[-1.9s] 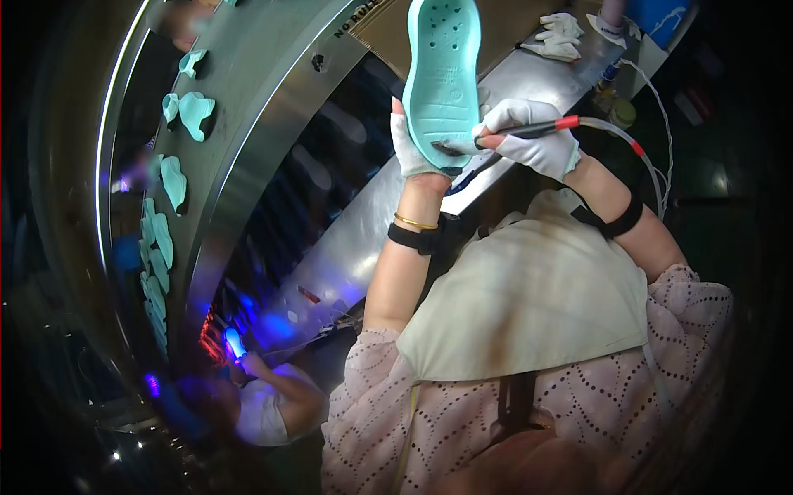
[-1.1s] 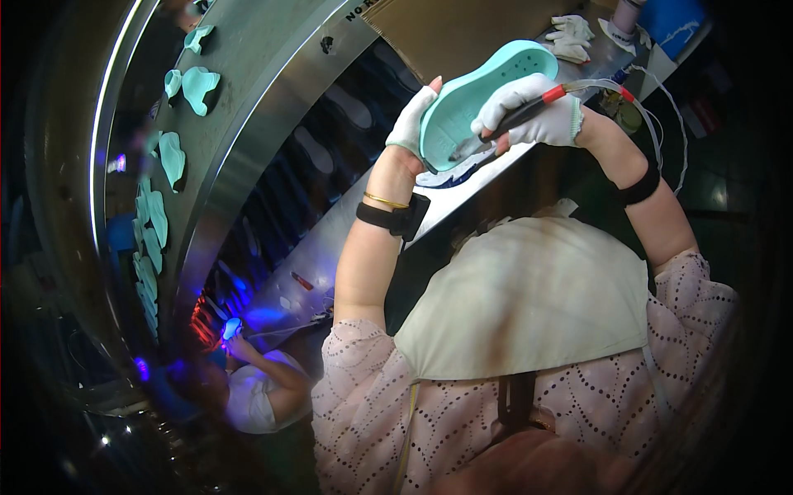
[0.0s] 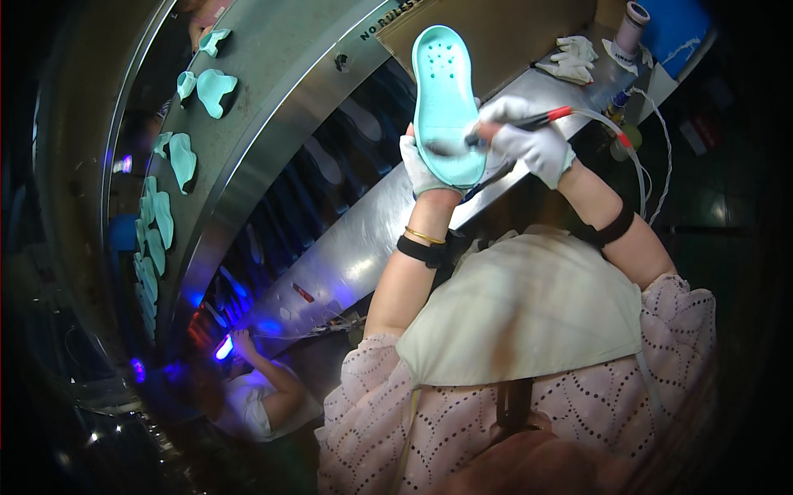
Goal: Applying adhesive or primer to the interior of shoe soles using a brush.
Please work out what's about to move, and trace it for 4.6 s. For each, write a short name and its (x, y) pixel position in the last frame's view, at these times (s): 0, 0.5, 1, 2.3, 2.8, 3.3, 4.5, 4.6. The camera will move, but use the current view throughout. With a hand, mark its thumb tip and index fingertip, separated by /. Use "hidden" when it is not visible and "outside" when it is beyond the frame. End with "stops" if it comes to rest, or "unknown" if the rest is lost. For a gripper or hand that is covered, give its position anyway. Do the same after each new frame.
black and red glue brush with hose: (508, 127) (516, 55) (501, 97) (459, 49) (476, 97) (498, 94) (469, 193) (470, 200)
mint green shoe sole: (446, 108) (450, 116) (430, 121) (270, 33) (262, 53) stops
mint green shoe sole: (216, 92) (216, 92) (216, 92) (216, 92) (215, 87) (228, 158) (427, 213) (427, 214)
left hand: (412, 122)/(449, 98) (418, 127)/(465, 109) (402, 136)/(437, 120) (253, 57)/(289, 19) (242, 102)/(231, 93) (148, 230)/(160, 231) (356, 168)/(416, 143) (358, 169)/(418, 145)
right hand: (483, 131)/(480, 129) (495, 47)/(492, 43) (491, 109)/(489, 95) (443, 64)/(432, 40) (466, 106)/(454, 83) (489, 98)/(481, 84) (449, 210)/(442, 201) (451, 213)/(444, 205)

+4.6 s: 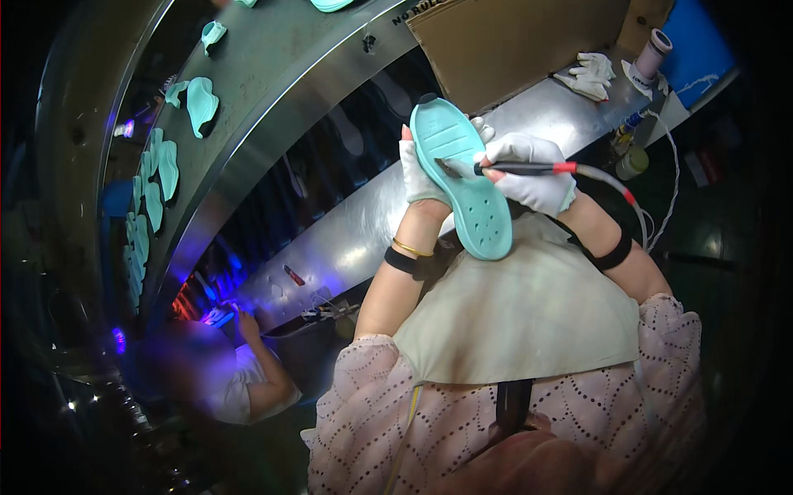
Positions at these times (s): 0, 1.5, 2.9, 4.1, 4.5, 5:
black and red glue brush with hose: (511, 167) (508, 191) (528, 126) (516, 179) (533, 160) (513, 190)
mint green shoe sole: (462, 179) (458, 128) (446, 160) (448, 145) (466, 124) (452, 114)
left hand: (398, 127)/(460, 113) (410, 106)/(479, 116) (408, 131)/(456, 125) (393, 124)/(448, 107) (408, 136)/(469, 113) (398, 122)/(464, 99)
right hand: (491, 178)/(486, 169) (498, 216)/(496, 198) (513, 125)/(513, 115) (495, 190)/(492, 180) (512, 166)/(511, 157) (491, 197)/(494, 188)

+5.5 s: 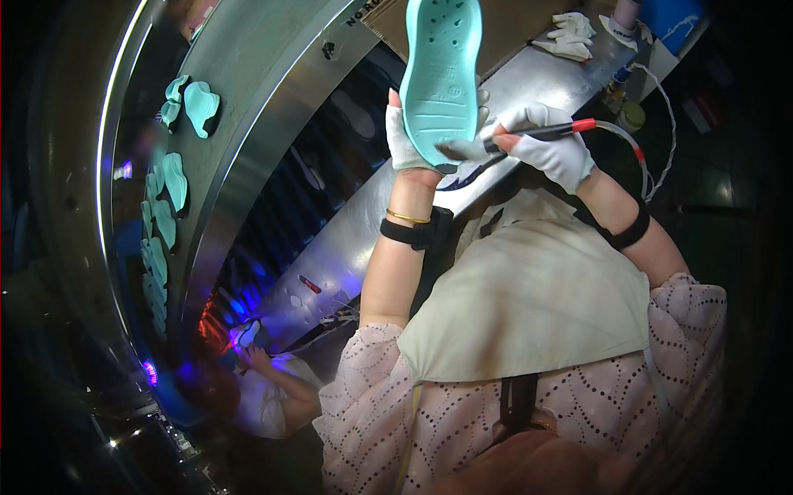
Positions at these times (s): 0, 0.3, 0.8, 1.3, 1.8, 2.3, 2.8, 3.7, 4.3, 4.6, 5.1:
black and red glue brush with hose: (518, 137) (509, 144) (503, 134) (510, 104) (488, 98) (484, 70) (483, 84) (474, 50) (472, 52) (492, 69) (470, 67)
mint green shoe sole: (441, 79) (439, 77) (472, 106) (458, 106) (434, 89) (433, 92) (413, 96) (396, 89) (248, 33) stops
mint green shoe sole: (201, 106) (201, 106) (201, 106) (201, 106) (201, 106) (201, 106) (201, 106) (201, 106) (201, 106) (201, 106) (202, 138)
left hand: (385, 90)/(452, 67) (387, 83)/(452, 66) (430, 85)/(449, 83) (412, 88)/(451, 90) (393, 110)/(434, 87) (394, 115)/(449, 88) (375, 115)/(422, 89) (355, 108)/(410, 80) (239, 52)/(273, 18) (230, 85)/(218, 77) (170, 196)/(177, 181)
right hand: (497, 142)/(499, 139) (486, 148)/(487, 148) (497, 162)/(483, 145) (503, 125)/(492, 109) (464, 106)/(463, 102) (461, 60)/(459, 60) (470, 97)/(464, 81) (467, 44)/(451, 54) (460, 67)/(444, 48) (476, 82)/(464, 65) (462, 74)/(448, 58)

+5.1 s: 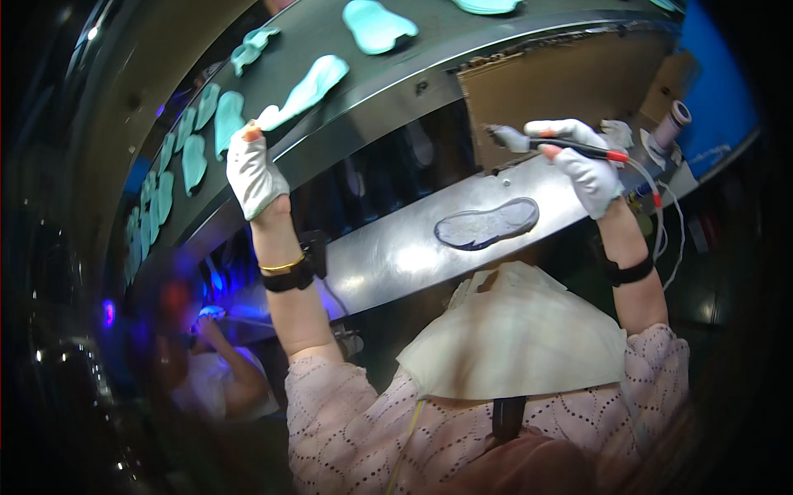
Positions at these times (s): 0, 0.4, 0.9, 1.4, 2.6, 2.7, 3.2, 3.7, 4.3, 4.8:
black and red glue brush with hose: (560, 145) (537, 174) (529, 184) (525, 215) (538, 249) (537, 242) (533, 252) (517, 242) (519, 234) (541, 216)
mint green shoe sole: (304, 93) (449, 249) (501, 233) (478, 229) (453, 183) (452, 184) (479, 194) (470, 205) (472, 212) (463, 195)
left hand: (247, 129)/(255, 120) (376, 146)/(389, 179) (445, 175)/(489, 163) (421, 169)/(483, 163) (406, 190)/(471, 158) (402, 188)/(473, 159) (434, 175)/(505, 183) (461, 164)/(494, 180) (460, 174)/(486, 198) (442, 158)/(472, 176)
right hand: (552, 147)/(547, 131) (532, 180)/(522, 164) (507, 184)/(508, 171) (505, 221)/(507, 210) (511, 245)/(514, 240) (510, 248)/(509, 243) (516, 278)/(515, 265) (502, 256)/(503, 251) (507, 247)/(508, 243) (529, 237)/(533, 231)

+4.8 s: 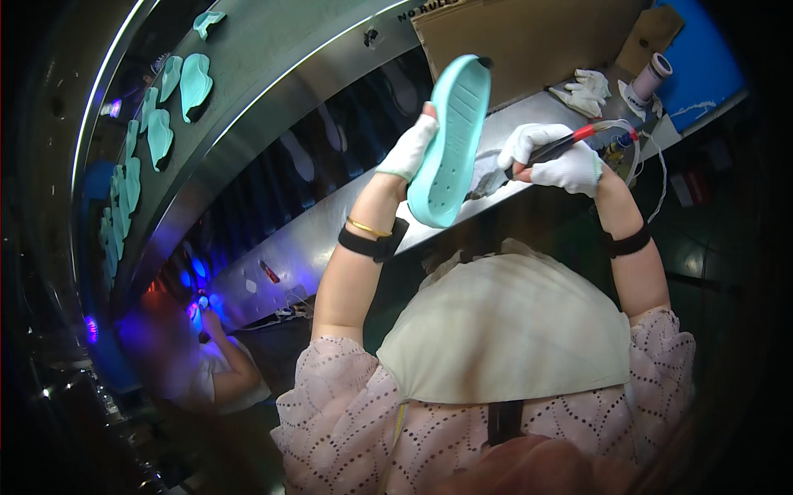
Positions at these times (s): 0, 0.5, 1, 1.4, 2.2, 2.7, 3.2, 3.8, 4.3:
black and red glue brush with hose: (535, 156) (532, 156) (518, 141) (514, 161) (515, 194) (520, 192) (522, 177) (513, 209) (505, 200)
mint green shoe sole: (451, 141) (453, 169) (478, 174) (473, 169) (448, 151) (463, 115) (458, 109) (457, 110) (486, 142)
left hand: (426, 105)/(456, 124) (426, 159)/(459, 143) (430, 140)/(484, 135) (418, 146)/(463, 134) (400, 128)/(454, 116) (418, 129)/(483, 110) (406, 116)/(471, 100) (404, 110)/(471, 100) (435, 119)/(464, 126)
right hand: (525, 178)/(530, 172) (524, 156)/(524, 149) (503, 143)/(500, 137) (499, 166)/(497, 155) (496, 199)/(495, 193) (497, 186)/(497, 178) (499, 178)/(502, 177) (484, 210)/(486, 214) (492, 223)/(487, 206)

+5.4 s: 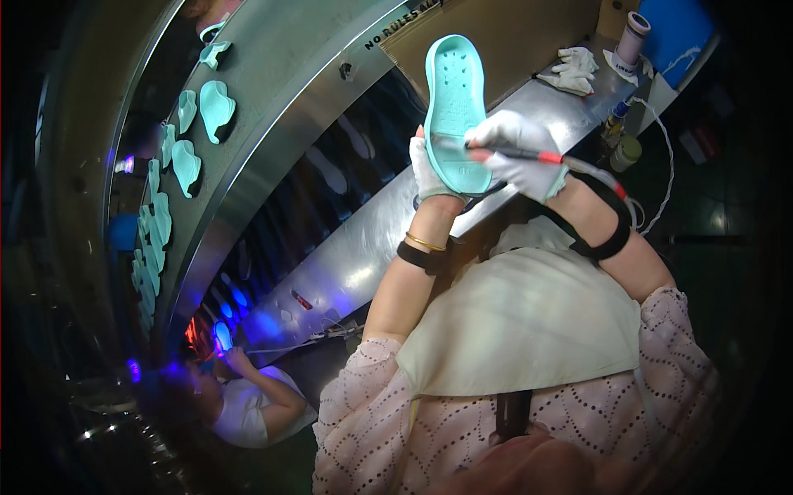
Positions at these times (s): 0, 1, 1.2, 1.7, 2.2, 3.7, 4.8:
black and red glue brush with hose: (502, 150) (510, 152) (513, 157) (526, 91) (511, 133) (464, 147) (495, 197)
mint green shoe sole: (455, 116) (443, 130) (438, 128) (323, 50) (298, 38) (298, 38) hidden
mint green shoe sole: (216, 109) (216, 109) (216, 109) (216, 109) (219, 101) (462, 197) (424, 185)
left hand: (417, 131)/(457, 113) (401, 139)/(441, 124) (401, 139)/(442, 125) (284, 72)/(326, 35) (237, 126)/(224, 115) (387, 164)/(435, 142) (378, 194)/(441, 159)
right hand: (483, 155)/(482, 147) (503, 161)/(499, 152) (504, 172)/(502, 163) (531, 77)/(513, 84) (502, 137)/(496, 127) (449, 148)/(446, 129) (477, 207)/(476, 201)

